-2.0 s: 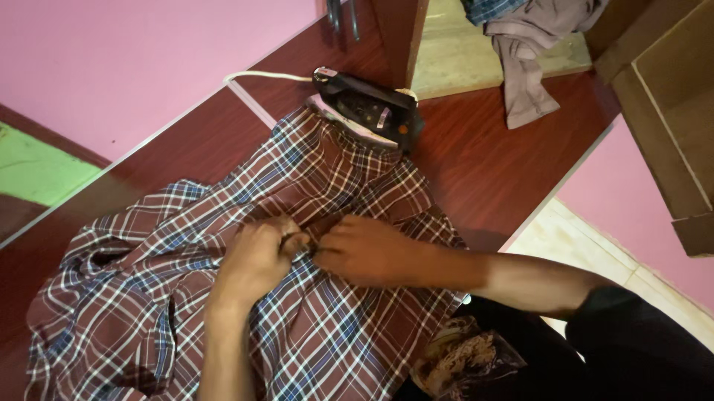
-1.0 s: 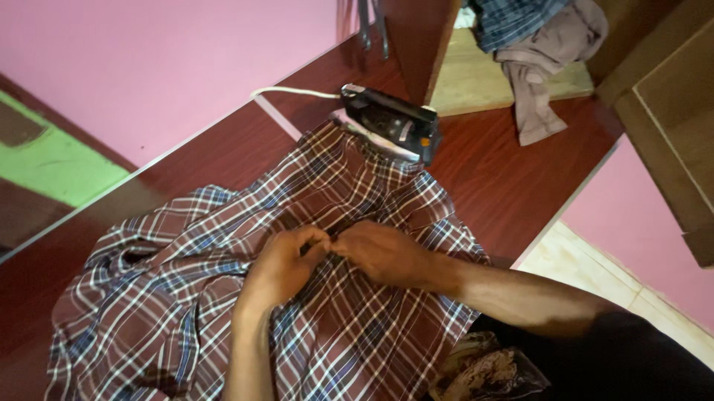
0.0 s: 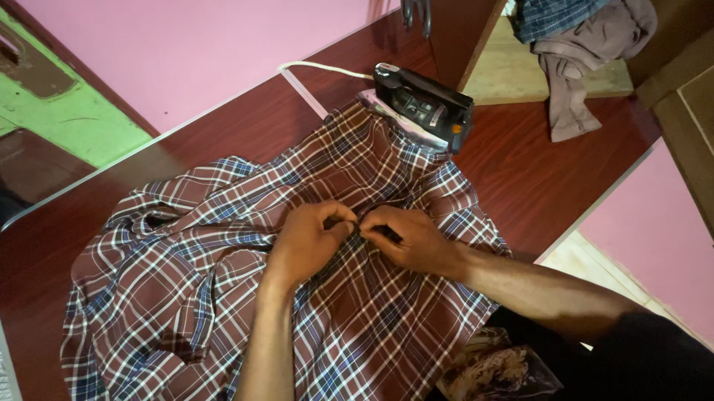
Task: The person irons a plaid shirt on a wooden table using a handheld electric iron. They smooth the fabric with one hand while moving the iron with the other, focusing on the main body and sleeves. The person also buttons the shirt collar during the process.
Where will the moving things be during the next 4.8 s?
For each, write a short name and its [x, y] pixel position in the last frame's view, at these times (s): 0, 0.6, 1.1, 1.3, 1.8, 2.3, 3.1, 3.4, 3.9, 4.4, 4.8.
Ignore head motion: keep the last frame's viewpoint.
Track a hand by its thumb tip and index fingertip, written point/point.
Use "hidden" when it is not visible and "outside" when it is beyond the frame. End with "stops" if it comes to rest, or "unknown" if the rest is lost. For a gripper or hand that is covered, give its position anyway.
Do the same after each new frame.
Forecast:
maroon plaid shirt: [284, 273] [281, 277] [284, 275] [285, 276] [285, 274] [292, 276] [274, 290] [274, 302] [282, 308] stops
left hand: [350, 226]/[356, 222] [345, 229]/[351, 222] [348, 233]/[347, 228] [346, 234]/[344, 224] [341, 232]/[336, 228] [341, 233]/[343, 227] [325, 240]/[317, 235] [290, 276]/[291, 274] [284, 285]/[281, 280] [289, 287]/[288, 282] [290, 293]/[290, 284]
right hand: [363, 240]/[362, 228] [355, 244]/[349, 224] [354, 239]/[355, 228] [353, 237]/[355, 227] [354, 236]/[365, 230] [356, 240]/[360, 232] [358, 239]/[346, 224] [370, 246]/[345, 238] [324, 298]/[304, 291] [312, 301]/[305, 291] [310, 295]/[303, 288]

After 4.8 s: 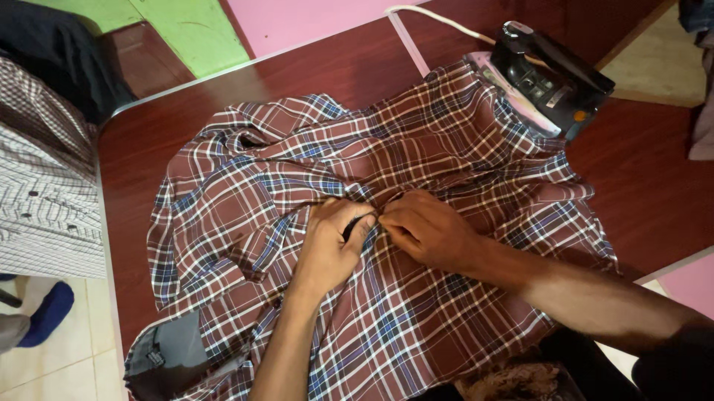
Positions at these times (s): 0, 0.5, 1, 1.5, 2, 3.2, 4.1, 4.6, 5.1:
left hand: [370, 219]/[372, 211] [380, 221]/[381, 208] [378, 225]/[381, 216] [380, 226]/[384, 217] [372, 229]/[380, 216] [325, 225]/[320, 226] [325, 249]/[336, 244] [323, 246]/[335, 239] [328, 253]/[334, 249]
right hand: [387, 228]/[385, 218] [392, 224]/[389, 208] [389, 225]/[390, 212] [394, 221]/[396, 208] [394, 227]/[400, 221] [345, 274]/[340, 261] [343, 250]/[346, 247] [338, 254]/[341, 246] [340, 254]/[347, 242]

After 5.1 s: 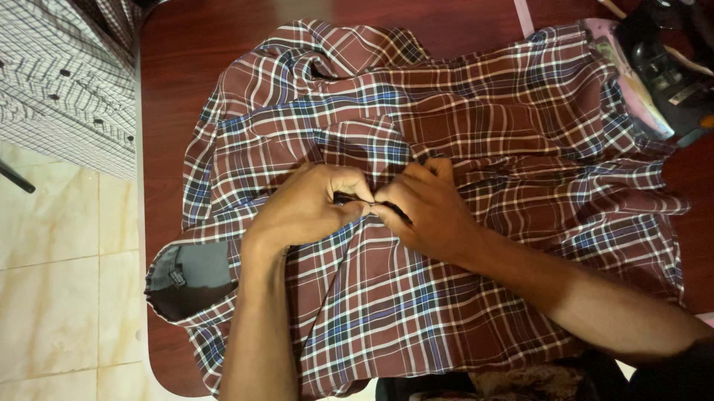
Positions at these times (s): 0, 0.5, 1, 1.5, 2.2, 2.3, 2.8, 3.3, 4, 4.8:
maroon plaid shirt: [408, 198] [409, 200] [404, 199] [390, 210] [422, 205] [423, 208] [426, 211] stops
left hand: [363, 211]/[369, 208] [364, 213]/[371, 203] [356, 213]/[366, 210] [357, 220]/[356, 208] [341, 231]/[339, 220] [341, 228]/[338, 217] [334, 238]/[339, 229] [319, 235]/[335, 223] [340, 259]/[347, 251] [349, 264]/[350, 252]
right hand: [373, 214]/[383, 202] [376, 213]/[388, 212] [372, 215]/[382, 213] [362, 226]/[372, 216] [420, 225]/[418, 210] [402, 234]/[401, 218] [355, 265]/[351, 252] [362, 257]/[360, 254] stops

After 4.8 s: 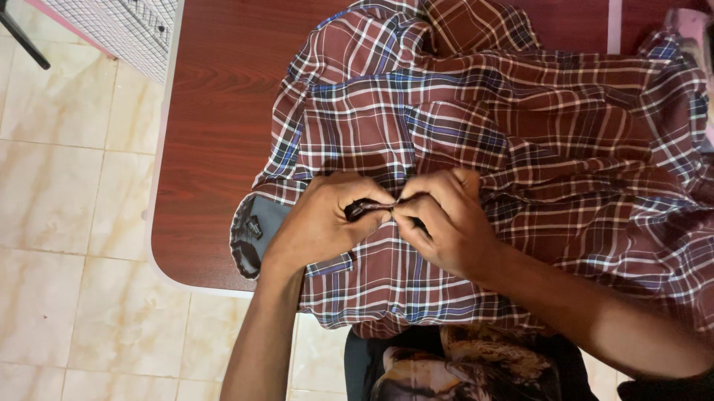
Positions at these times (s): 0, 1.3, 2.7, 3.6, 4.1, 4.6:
maroon plaid shirt: [482, 184] [471, 178] [360, 146] [380, 142] [388, 141] [383, 144]
left hand: [386, 217]/[390, 205] [363, 173]/[351, 149] [302, 147]/[275, 98] [585, 123]/[582, 68] [614, 116]/[606, 100] [607, 118]/[614, 80]
right hand: [396, 217]/[401, 211] [461, 186]/[443, 187] [610, 203]/[642, 163] [595, 315]/[612, 282] [605, 313]/[620, 289] [611, 325]/[600, 306]

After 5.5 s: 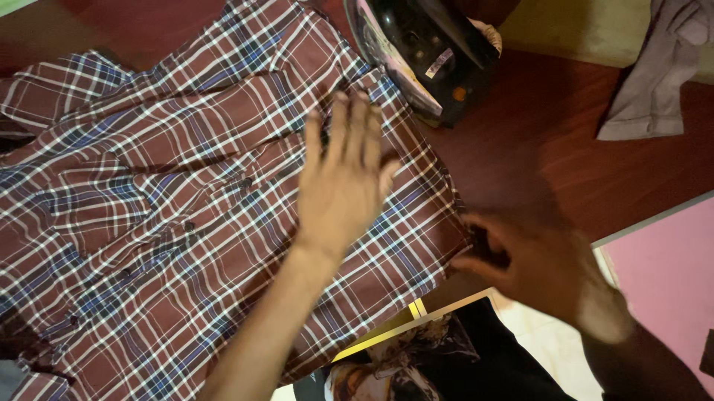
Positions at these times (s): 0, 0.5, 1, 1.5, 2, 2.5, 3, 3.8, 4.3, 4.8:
maroon plaid shirt: [195, 217] [180, 227] stops
black electric iron: [423, 53] [413, 60] [440, 59] [395, 139] [385, 149] [391, 151] [374, 176] [378, 222] [410, 250] [405, 240]
left hand: [405, 164]/[376, 108] [415, 229]/[376, 166] [391, 262]/[361, 205] [383, 268]/[356, 218] [384, 278]/[351, 226] [397, 291]/[354, 225] [315, 269]/[274, 230] [297, 271]/[262, 231] [295, 267]/[262, 229] [288, 266]/[256, 230]
right hand: [462, 264]/[466, 213] [427, 55]/[438, 3] [456, 55]/[465, 18] [444, 147]/[421, 103] [414, 149]/[389, 121] [419, 149]/[392, 123] [413, 180]/[377, 157] [416, 232]/[378, 228] [447, 251]/[413, 252] [455, 244]/[418, 244]

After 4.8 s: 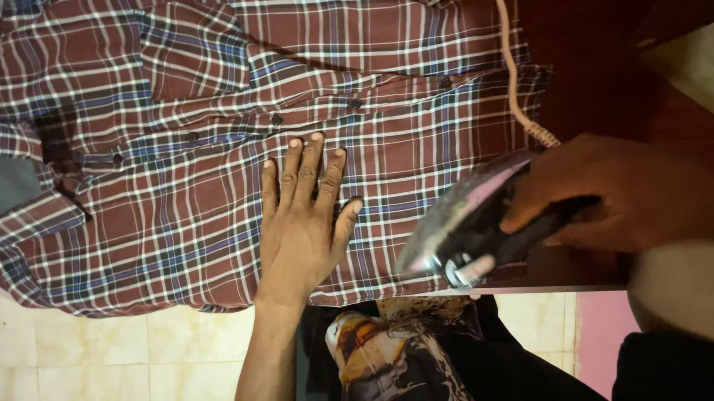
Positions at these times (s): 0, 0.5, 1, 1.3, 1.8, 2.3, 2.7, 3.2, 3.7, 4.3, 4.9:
black electric iron: [491, 223] [437, 222] [441, 225] [491, 204] [454, 205] [416, 228] [410, 226] [410, 180] [413, 157] [399, 165] [344, 156]
left hand: [362, 201]/[340, 151] [314, 211]/[286, 157] [312, 207]/[285, 152] [303, 209]/[311, 186] [480, 317]/[486, 295] [342, 293]/[321, 262] [338, 275]/[299, 226] [343, 277]/[297, 226] [342, 279]/[295, 227] [359, 287]/[352, 242] [386, 293]/[373, 244]
right hand: [547, 249]/[508, 233] [489, 243]/[450, 224] [492, 243]/[453, 228] [558, 210]/[521, 190] [516, 220]/[486, 191] [473, 248]/[440, 230] [474, 243]/[438, 223] [449, 197]/[432, 159] [442, 164]/[437, 123] [433, 174]/[422, 137] [373, 169]/[365, 127]

